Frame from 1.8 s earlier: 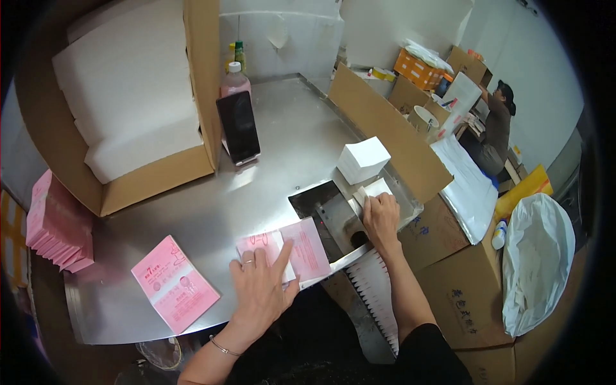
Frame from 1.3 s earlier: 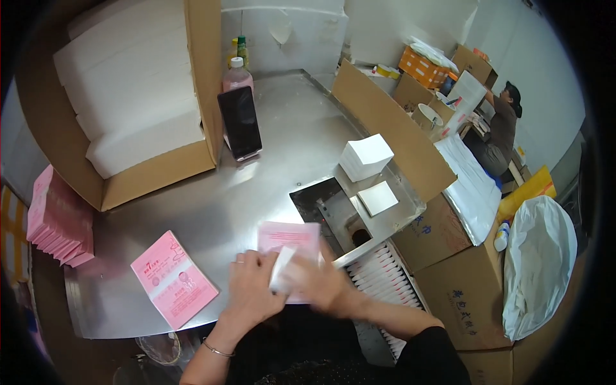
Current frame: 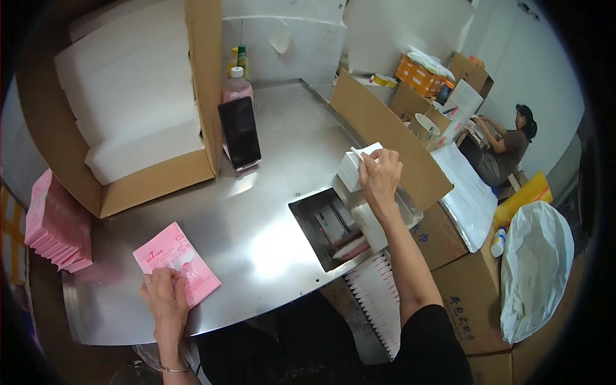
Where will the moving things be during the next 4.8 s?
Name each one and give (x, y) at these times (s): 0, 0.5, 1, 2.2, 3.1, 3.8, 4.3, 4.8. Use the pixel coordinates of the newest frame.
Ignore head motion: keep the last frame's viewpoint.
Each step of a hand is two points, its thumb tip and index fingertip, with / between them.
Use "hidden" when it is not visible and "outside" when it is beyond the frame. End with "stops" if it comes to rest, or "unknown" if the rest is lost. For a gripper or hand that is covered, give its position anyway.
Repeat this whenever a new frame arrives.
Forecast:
pink plastic tissue pouch: (177, 264) (187, 253) (277, 254) (275, 258) (342, 231) hidden hidden hidden
pink plastic tissue pouch: hidden hidden (175, 267) (175, 267) (173, 265) (259, 265) (280, 243) (269, 261)
stack of white tissues: (359, 167) (359, 167) (359, 167) (359, 167) (363, 185) (372, 195) stops
small bundle of folded white tissues: (367, 155) (368, 156) (276, 275) hidden hidden hidden hidden hidden
small bundle of folded white tissues: hidden hidden (368, 160) (278, 283) hidden hidden hidden hidden
left hand: (180, 282)/(176, 277) (196, 277)/(197, 271) (282, 287)/(266, 255) (268, 287)/(258, 252) (170, 284)/(168, 275) (266, 280)/(258, 277) (286, 285)/(271, 249) (286, 279)/(267, 257)
right hand: (362, 160)/(364, 155) (357, 171)/(360, 165) (285, 270)/(277, 256) (283, 302)/(271, 289) (351, 200)/(360, 175) (371, 201)/(372, 192) (271, 266)/(270, 256) (368, 201)/(372, 196)

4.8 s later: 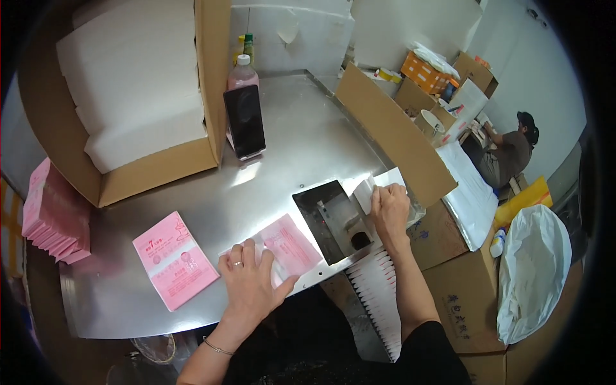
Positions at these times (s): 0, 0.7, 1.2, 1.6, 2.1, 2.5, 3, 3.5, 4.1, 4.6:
pink plastic tissue pouch: (272, 255) (287, 259) (287, 259) (275, 256) (321, 227) (349, 225) hidden hidden hidden hidden
pink plastic tissue pouch: (176, 260) (176, 260) (176, 260) (176, 260) (176, 260) (171, 251) (280, 256) (276, 261) (290, 266) (312, 224)
small bundle of folded white tissues: (386, 183) (385, 184) (386, 181) (284, 284) hidden hidden hidden hidden hidden hidden
small bundle of folded white tissues: hidden hidden hidden hidden (385, 184) (385, 180) (275, 277) hidden hidden hidden
left hand: (290, 273)/(271, 251) (283, 278)/(275, 261) (284, 276)/(277, 259) (271, 288)/(262, 252) (231, 287)/(234, 280) (171, 277)/(169, 266) (281, 291)/(268, 251) (284, 282)/(270, 257) (288, 286)/(280, 268) (258, 290)/(262, 278)
right hand: (372, 196)/(376, 192) (372, 194)/(375, 188) (380, 192)/(378, 187) (291, 308)/(274, 295) (330, 232)/(337, 235) (376, 191)/(377, 187) (283, 262)/(278, 243) (371, 193)/(374, 195) (371, 202)/(368, 186) (314, 219)/(312, 212)

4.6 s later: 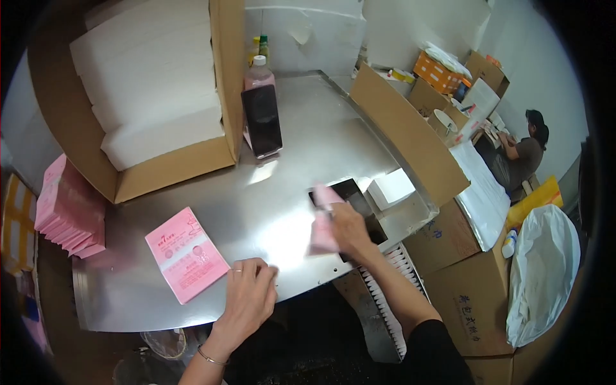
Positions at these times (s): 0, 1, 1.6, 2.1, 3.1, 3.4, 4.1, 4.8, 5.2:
pink plastic tissue pouch: (187, 254) (298, 259) (299, 259) (286, 251) (294, 254) (298, 256) (334, 224) (363, 243) hidden
pink plastic tissue pouch: hidden (185, 256) (185, 256) (185, 256) (185, 256) (185, 256) (185, 256) (296, 250) (289, 254)
small bundle of folded white tissues: (395, 185) (406, 172) (393, 179) (287, 270) hidden hidden hidden hidden hidden
small bundle of folded white tissues: hidden hidden hidden hidden hidden hidden (393, 183) (290, 272) hidden
left hand: (270, 286)/(275, 274) (296, 282)/(299, 274) (297, 280)/(300, 272) (290, 284)/(278, 246) (298, 273)/(287, 255) (297, 277)/(291, 261) (250, 290)/(255, 277) (286, 284)/(283, 255) (289, 275)/(283, 246)
right hand: (327, 217)/(326, 210) (419, 183)/(420, 167) (385, 188)/(386, 183) (295, 265)/(290, 253) (384, 188)/(384, 184) (389, 193)/(388, 176) (345, 223)/(344, 223) (306, 287)/(288, 276) (339, 217)/(338, 212)

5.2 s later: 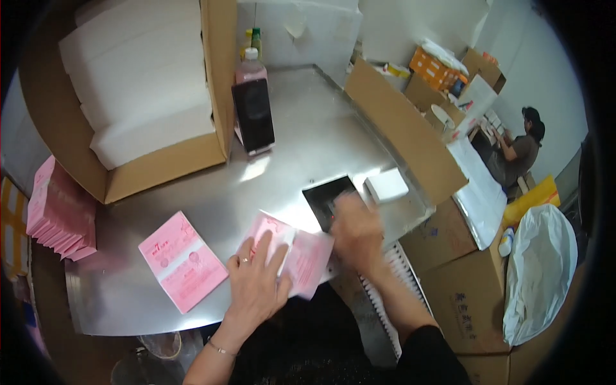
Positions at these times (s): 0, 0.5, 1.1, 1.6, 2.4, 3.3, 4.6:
pink plastic tissue pouch: (287, 253) (301, 254) (335, 212) (361, 220) hidden hidden hidden
pink plastic tissue pouch: (183, 261) (183, 261) (183, 261) (191, 248) (288, 252) (278, 244) hidden
small bundle of folded white tissues: hidden hidden hidden hidden (387, 188) (376, 196) hidden
left hand: (287, 275)/(281, 245) (297, 279)/(288, 256) (279, 296)/(284, 285) (191, 279)/(192, 267) (287, 276)/(279, 248) (292, 269)/(267, 252) (185, 204)/(171, 175)
right hand: (339, 216)/(338, 210) (388, 193)/(387, 183) (335, 216)/(334, 214) (384, 192)/(387, 195) (337, 219)/(346, 202) (371, 202)/(371, 197) (221, 165)/(211, 142)

